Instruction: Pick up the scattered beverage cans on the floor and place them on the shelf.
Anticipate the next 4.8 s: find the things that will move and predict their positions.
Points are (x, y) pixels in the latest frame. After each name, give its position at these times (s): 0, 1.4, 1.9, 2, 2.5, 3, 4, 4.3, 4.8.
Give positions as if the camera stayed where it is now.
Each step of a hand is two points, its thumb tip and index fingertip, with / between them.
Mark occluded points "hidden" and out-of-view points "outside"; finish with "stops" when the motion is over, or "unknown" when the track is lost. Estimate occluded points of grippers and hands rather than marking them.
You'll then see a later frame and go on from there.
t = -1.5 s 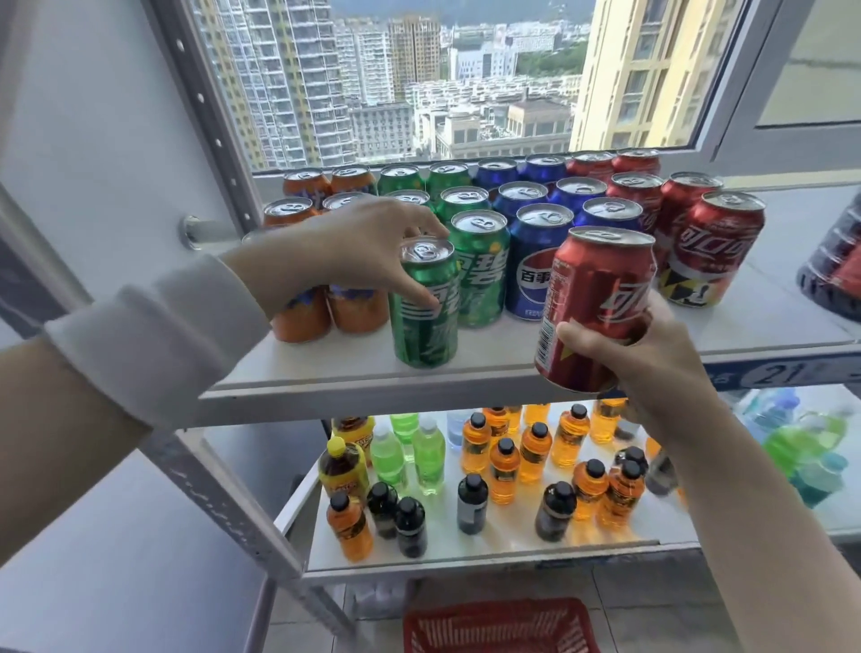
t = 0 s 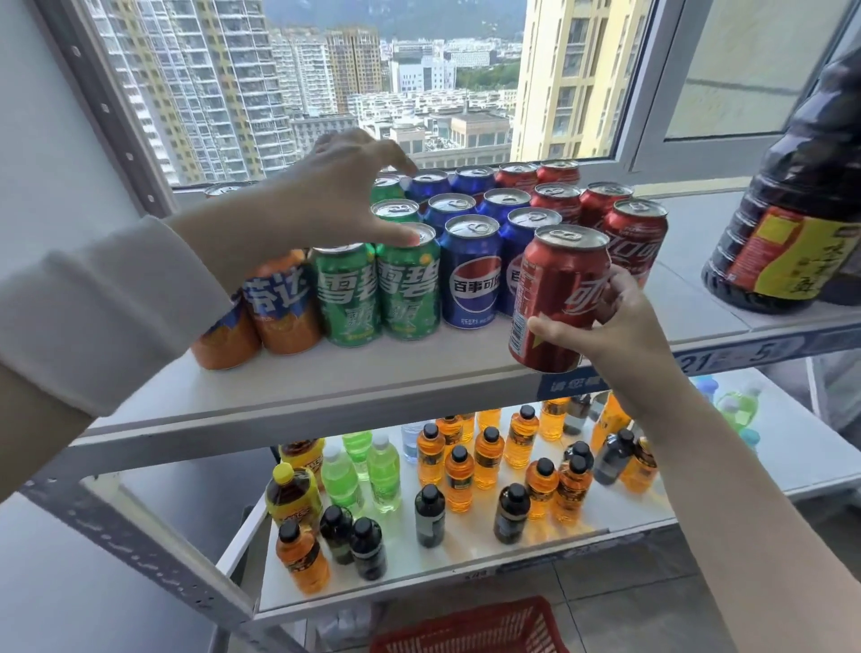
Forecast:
red Coca-Cola can: (558, 299) (603, 264) (606, 258) (607, 256) (602, 252) (600, 254) (600, 255) (590, 251) (590, 251)
blue Pepsi can: (522, 249) (522, 249) (522, 249) (522, 249) (522, 249) (522, 249) (522, 249) (522, 249) (532, 263)
left hand: (423, 249)/(419, 178) (630, 237)/(610, 215) (625, 236)/(610, 215) (620, 244)/(611, 218) (622, 238)/(611, 207) (621, 237)/(609, 205) (625, 235)/(610, 199) (535, 242)/(524, 195) (501, 264)/(488, 217)
right hand: (528, 325)/(566, 266) (638, 227)/(661, 191) (641, 234)/(647, 197) (642, 235)/(644, 199) (655, 225)/(647, 190) (652, 232)/(643, 202) (641, 228)/(642, 195) (586, 207)/(587, 155) (525, 256)/(518, 206)

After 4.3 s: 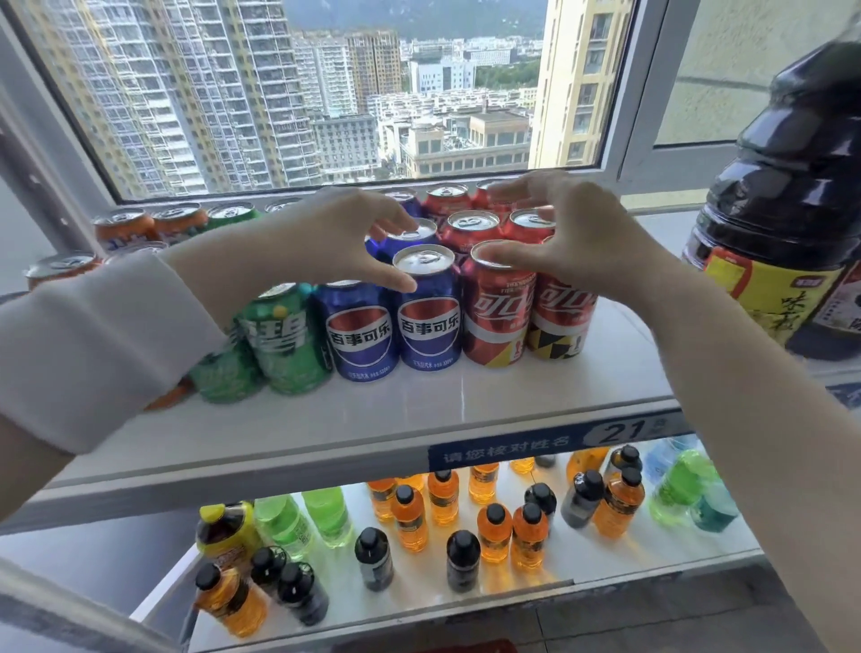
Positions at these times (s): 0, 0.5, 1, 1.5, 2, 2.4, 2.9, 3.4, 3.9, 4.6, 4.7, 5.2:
green Sprite can: (222, 366) (222, 366) (222, 366) (215, 343) (211, 348) stops
blue Pepsi can: (428, 308) (424, 312) (418, 317) (378, 304) stops
orange Fanta can: hidden (69, 389) (69, 389) (69, 389) (69, 389) (69, 389) (69, 389) (43, 362) (34, 372) stops
orange Fanta can: hidden (134, 365) (134, 365) (134, 365) (134, 365) (134, 365) (134, 365) (126, 348) (121, 356) stops
left hand: (417, 290)/(419, 231) (380, 315)/(380, 255) (379, 318)/(382, 243) (240, 334)/(249, 264) (217, 342)/(234, 272) (216, 348)/(233, 274) (50, 316)/(58, 241) (18, 331)/(36, 282) (3, 337)/(28, 281) (57, 264)/(70, 234) (67, 274)/(79, 236) (63, 276)/(72, 232)
right hand: (469, 253)/(484, 186) (410, 306)/(415, 243) (403, 311)/(406, 233) (248, 327)/(292, 253) (240, 335)/(284, 274) (239, 342)/(291, 282) (68, 305)/(111, 236) (45, 336)/(80, 266) (35, 342)/(82, 281) (71, 272)/(121, 226) (80, 277)/(118, 227) (84, 285)/(120, 231)

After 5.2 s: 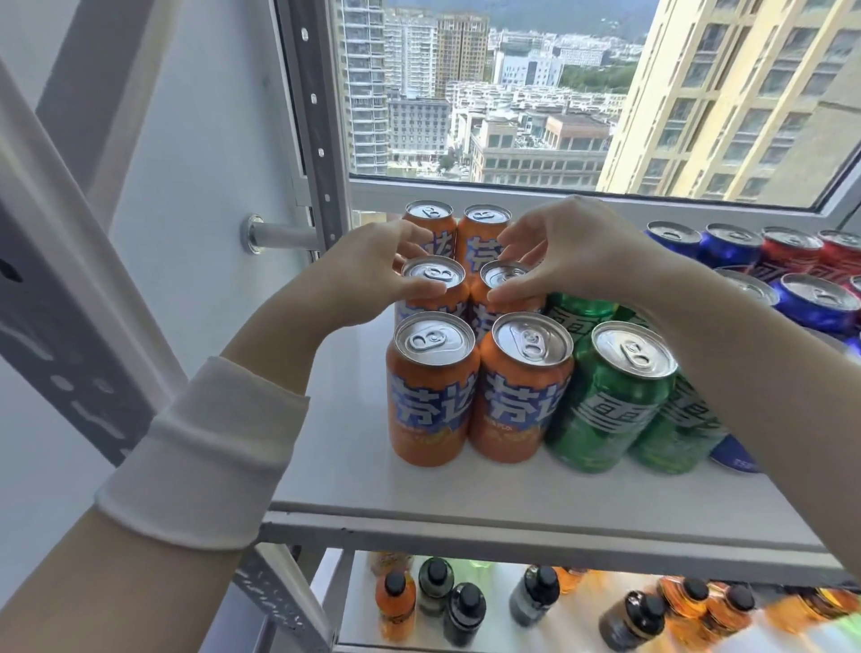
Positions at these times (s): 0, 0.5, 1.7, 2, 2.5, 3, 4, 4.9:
left hand: (450, 285)/(437, 232) (453, 296)/(438, 247) (633, 310)/(609, 275) (638, 316)/(611, 280) (685, 280)/(643, 253) (791, 313)/(728, 286) outside (843, 252)/(811, 213)
right hand: (480, 301)/(490, 239) (483, 301)/(488, 247) (666, 319)/(652, 266) (673, 322)/(657, 265) (736, 271)/(726, 227) (795, 314)/(776, 264) outside outside

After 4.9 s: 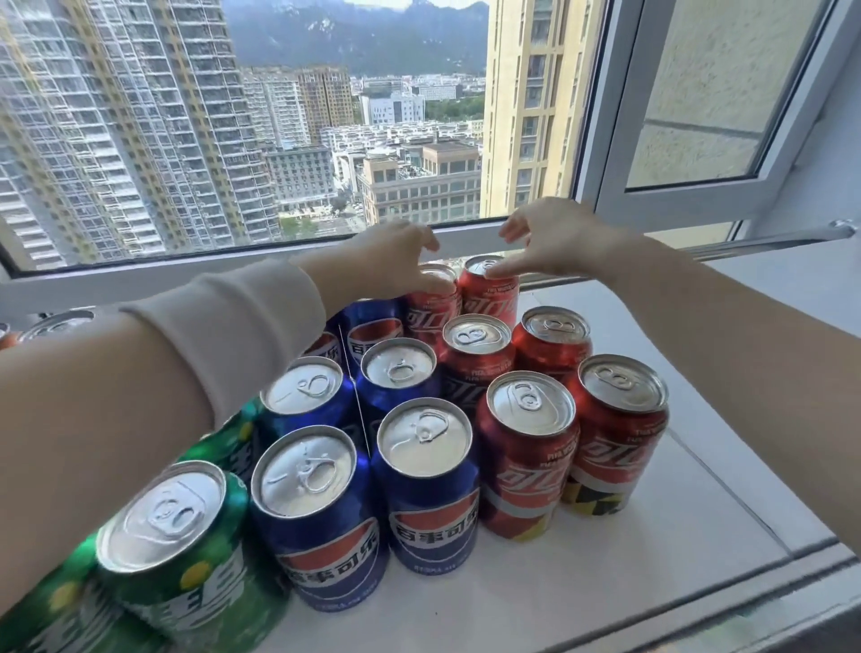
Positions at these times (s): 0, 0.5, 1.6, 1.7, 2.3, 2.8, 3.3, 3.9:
red Coca-Cola can: (432, 304) (434, 307) (452, 314) stops
red Coca-Cola can: (488, 289) (492, 295) (517, 302) (516, 300) hidden hidden hidden hidden
left hand: (455, 289)/(439, 249) (460, 303)/(439, 269) (488, 299)/(455, 292) (483, 285)/(455, 279) (340, 312)/(330, 273) (331, 327)/(327, 297) (339, 339)/(331, 314) (338, 342)/(329, 316)
right hand: (477, 272)/(494, 233) (472, 285)/(483, 255) (500, 311)/(498, 267) (492, 306)/(492, 263) (343, 299)/(358, 251) (339, 321)/(348, 287) (343, 343)/(348, 310) (343, 341)/(348, 306)

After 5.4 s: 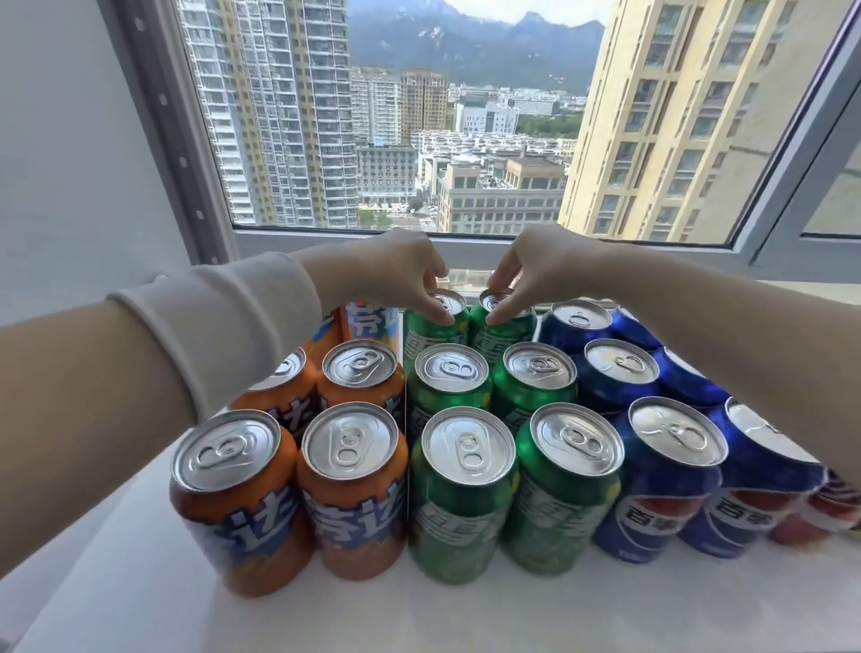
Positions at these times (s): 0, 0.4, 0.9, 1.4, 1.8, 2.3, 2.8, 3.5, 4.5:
orange Fanta can: (320, 334) (320, 334) (320, 334) (320, 334) (303, 308) (296, 316) (293, 323) (295, 324) hidden
left hand: (458, 318)/(445, 280) (458, 334)/(450, 286) (462, 332)/(457, 285) (338, 271)/(329, 235) (319, 290)/(307, 256) (312, 305)/(307, 256) (305, 326)/(305, 271) (328, 283)/(313, 266) (658, 323)/(630, 281)
right hand: (478, 320)/(485, 295) (482, 340)/(487, 312) (480, 334)/(486, 310) (362, 283)/(379, 247) (337, 295)/(359, 262) (337, 317)/(352, 279) (334, 334)/(348, 293) (375, 280)/(388, 262) (684, 311)/(679, 284)

